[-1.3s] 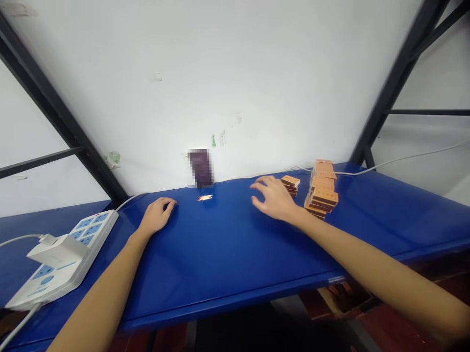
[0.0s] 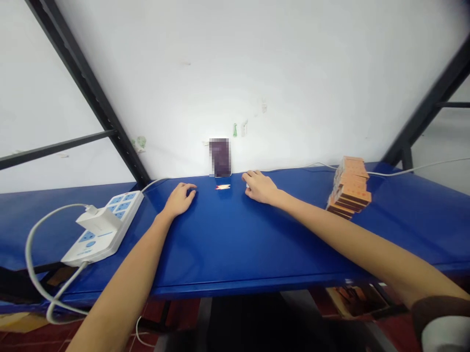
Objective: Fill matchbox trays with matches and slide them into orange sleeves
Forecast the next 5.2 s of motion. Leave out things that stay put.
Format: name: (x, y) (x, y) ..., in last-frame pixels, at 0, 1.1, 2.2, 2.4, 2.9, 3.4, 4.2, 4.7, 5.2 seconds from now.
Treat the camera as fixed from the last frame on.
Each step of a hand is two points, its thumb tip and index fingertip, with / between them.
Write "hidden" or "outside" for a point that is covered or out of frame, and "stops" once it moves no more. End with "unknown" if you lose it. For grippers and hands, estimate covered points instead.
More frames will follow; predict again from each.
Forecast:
orange matchbox: hidden hidden hidden hidden hidden (224, 187) (218, 176) (219, 178) (224, 184)
left hand: (195, 191)/(197, 187) (220, 196)/(216, 185) (218, 195)/(217, 185) (217, 195)/(218, 186) (218, 195)/(219, 186) (214, 183)/(217, 186) (215, 177)/(213, 178) (217, 183)/(214, 177) (224, 186)/(225, 181)
right hand: (250, 189)/(244, 182) (242, 194)/(238, 191) (235, 190)/(234, 186) (235, 190)/(233, 186) (236, 189)/(232, 183) (225, 194)/(214, 179) (221, 184)/(225, 174) (225, 181)/(227, 180) (229, 177)/(230, 175)

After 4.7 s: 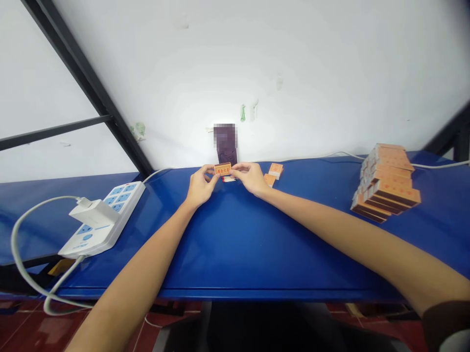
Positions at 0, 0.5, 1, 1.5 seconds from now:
left hand: (220, 174)/(217, 168) (228, 178)/(229, 172) (222, 179)/(225, 170) (222, 179)/(226, 174)

